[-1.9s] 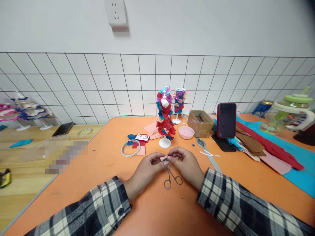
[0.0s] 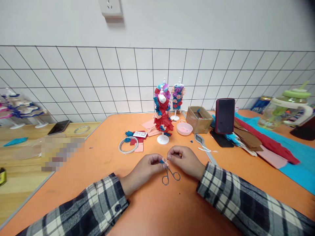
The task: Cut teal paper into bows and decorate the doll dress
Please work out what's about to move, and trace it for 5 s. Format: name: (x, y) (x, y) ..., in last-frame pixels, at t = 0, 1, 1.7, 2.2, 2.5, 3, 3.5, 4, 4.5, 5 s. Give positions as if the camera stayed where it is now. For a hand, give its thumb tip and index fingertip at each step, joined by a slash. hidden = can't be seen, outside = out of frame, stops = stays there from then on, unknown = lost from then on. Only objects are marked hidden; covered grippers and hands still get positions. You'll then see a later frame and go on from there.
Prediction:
small teal and pink paper bow: (163, 161) (163, 157) (162, 158) (162, 156) (161, 154) (161, 156) (162, 158) (163, 159) stops
left hand: (169, 166)/(167, 167) (168, 163)/(166, 163) (166, 164)/(165, 163) (167, 162)/(166, 162) (165, 159)/(165, 160) (165, 160)/(166, 160) (166, 162)/(165, 164) (167, 163)/(165, 166) (170, 164)/(167, 166) (168, 162)/(164, 166)
right hand: (169, 157)/(168, 160) (168, 156)/(168, 158) (170, 155)/(168, 157) (168, 159)/(167, 159) (170, 159)/(167, 153) (167, 159)/(164, 157) (168, 160)/(165, 160) (167, 155)/(166, 161) (165, 159)/(164, 158) (167, 159)/(169, 161)

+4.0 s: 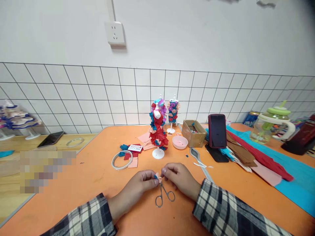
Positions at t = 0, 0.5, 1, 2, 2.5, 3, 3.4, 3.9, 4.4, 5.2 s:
left hand: (162, 181)/(160, 184) (164, 182)/(162, 185) (163, 180)/(158, 185) (165, 186)/(162, 189) (165, 183)/(162, 187) (166, 187)/(163, 187) (164, 187)/(163, 187) (164, 182)/(162, 182) (162, 179)/(162, 183) (161, 178)/(160, 180)
right hand: (162, 171)/(160, 178) (160, 176)/(159, 175) (161, 176)/(163, 179) (163, 179)/(163, 178) (163, 177)/(163, 177) (162, 179)/(161, 178) (161, 180)/(160, 175) (162, 171)/(162, 171) (162, 178)/(162, 165) (161, 178)/(163, 176)

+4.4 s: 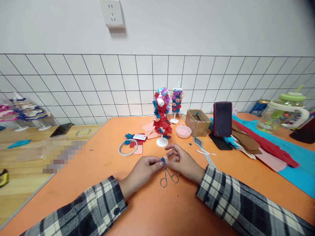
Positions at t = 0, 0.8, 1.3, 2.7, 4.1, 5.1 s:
small teal and pink paper bow: (164, 160) (165, 163) (163, 159) (170, 146) (174, 143) (169, 145)
red and teal doll dress on white stand: (162, 122) (162, 122) (162, 122) (166, 127) (172, 129) (167, 127)
left hand: (166, 163)/(166, 167) (165, 163)/(164, 165) (163, 159)/(162, 159) (164, 145)/(164, 147) (166, 147)/(165, 152) (163, 146)/(163, 149)
right hand: (165, 162)/(165, 152) (165, 162)/(166, 161) (162, 157)/(166, 159) (173, 145)/(173, 146) (176, 142)/(179, 141) (175, 151)/(172, 143)

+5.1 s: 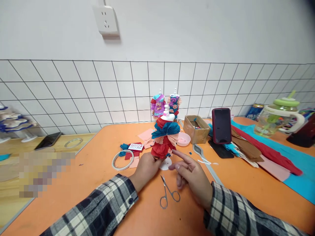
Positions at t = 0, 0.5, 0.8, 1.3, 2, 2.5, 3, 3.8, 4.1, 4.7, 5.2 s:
small teal and pink paper bow: (168, 155) (161, 143) (162, 138) (165, 137) stops
red and teal doll dress on white stand: (165, 136) (161, 129) (163, 125) stops
small metal scissors: (167, 192) (164, 188) (168, 185) (178, 183) (177, 173) (136, 163) (146, 173) (167, 170) (168, 170) (172, 167) (176, 160)
long folded pink paper strip: (134, 162) (134, 162) (134, 162) (134, 162) (134, 162) (133, 165) (145, 176) (155, 175) (158, 179) (155, 181) (158, 180)
left hand: (162, 157)/(162, 160) (162, 148)/(163, 149) (164, 142)/(165, 142) (152, 144)/(154, 142) (127, 166)/(128, 167) (124, 168)/(125, 170) (127, 165)/(126, 164) (150, 177)/(154, 174) (157, 191)/(158, 170) (158, 195)/(158, 186) (152, 178)/(146, 187)
right hand: (175, 164)/(172, 154) (172, 204)/(166, 203) (174, 194)/(174, 197) (188, 181)/(182, 182) (181, 176)/(176, 176) (139, 175)/(133, 160) (150, 175)/(149, 176) (161, 171)/(161, 177) (160, 177)/(166, 171) (165, 183)/(170, 170) (170, 174)/(173, 165)

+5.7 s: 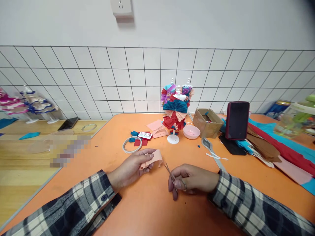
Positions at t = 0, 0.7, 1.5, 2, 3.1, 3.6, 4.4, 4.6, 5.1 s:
small metal scissors: (172, 176) (171, 181) (172, 182) (172, 185) (171, 185) (171, 187) (176, 160) (179, 159) (183, 170)
long folded pink paper strip: (154, 158) (152, 169) (152, 175) (153, 176) (152, 180) (152, 184) (151, 170) (153, 170) (157, 176)
left hand: (155, 155)/(157, 153) (159, 166)/(162, 155) (162, 169)/(160, 173) (162, 171)/(163, 170) (163, 173)/(161, 179) (165, 180)/(159, 187) (163, 159)/(158, 171) (163, 159)/(159, 171) (167, 164)/(163, 176)
right hand: (173, 182)/(172, 189) (170, 191)/(170, 191) (176, 198)/(167, 197) (175, 201)/(170, 199) (174, 201)/(165, 198) (173, 202)/(166, 202) (175, 171)/(176, 163) (180, 167)/(180, 160) (166, 169)/(166, 155)

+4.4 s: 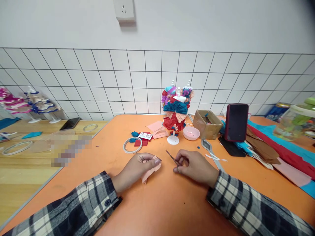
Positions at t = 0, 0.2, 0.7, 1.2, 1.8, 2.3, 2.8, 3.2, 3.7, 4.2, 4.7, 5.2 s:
small metal scissors: (175, 161) (179, 160) (182, 170) (182, 170) (182, 170) (182, 170) (182, 170) (182, 170) (182, 170) (182, 170) (181, 164) (186, 163)
long folded pink paper strip: (151, 170) (153, 171) (156, 177) (157, 177) (158, 178) (161, 181) (166, 167) (166, 163) (157, 153) (150, 159) stops
small pink paper rectangle: hidden hidden hidden hidden hidden hidden hidden hidden (173, 150) (175, 155) (168, 159) (168, 159)
left hand: (162, 160)/(158, 171) (162, 159)/(159, 171) (167, 164)/(162, 176) (167, 163)/(165, 174) (167, 166)/(168, 171) (169, 169)/(170, 174) (167, 170)/(161, 176) (166, 166)/(159, 173) (155, 153)/(152, 162) (154, 153)/(154, 158) (156, 154)/(158, 157) (155, 153)/(159, 154)
right hand: (175, 171)/(175, 164) (180, 168)/(180, 161) (166, 169)/(165, 156) (165, 166)/(161, 165) (168, 166)/(164, 165) (169, 167)/(168, 168) (176, 158)/(177, 159) (182, 152)/(182, 154) (181, 152)/(175, 149) (179, 162)/(177, 153) (186, 167)/(188, 169) (195, 160)/(190, 162)

